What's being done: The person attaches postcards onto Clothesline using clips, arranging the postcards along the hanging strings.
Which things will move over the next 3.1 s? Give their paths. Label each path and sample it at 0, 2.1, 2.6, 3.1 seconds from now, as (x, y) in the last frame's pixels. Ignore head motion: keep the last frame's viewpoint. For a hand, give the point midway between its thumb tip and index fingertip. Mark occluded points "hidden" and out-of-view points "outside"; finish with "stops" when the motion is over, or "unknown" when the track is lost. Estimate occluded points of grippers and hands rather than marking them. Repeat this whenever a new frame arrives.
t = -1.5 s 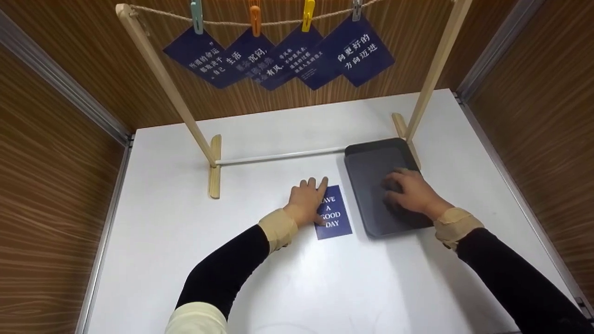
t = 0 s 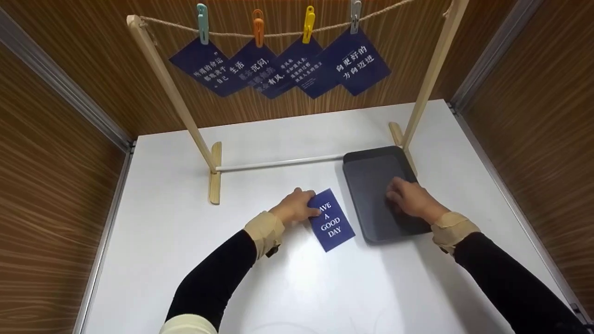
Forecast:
blue "HAVE A GOOD DAY" postcard: (329, 220) (394, 60) (403, 54) (403, 54)
left hand: (323, 204) (378, 50) (384, 44) (383, 43)

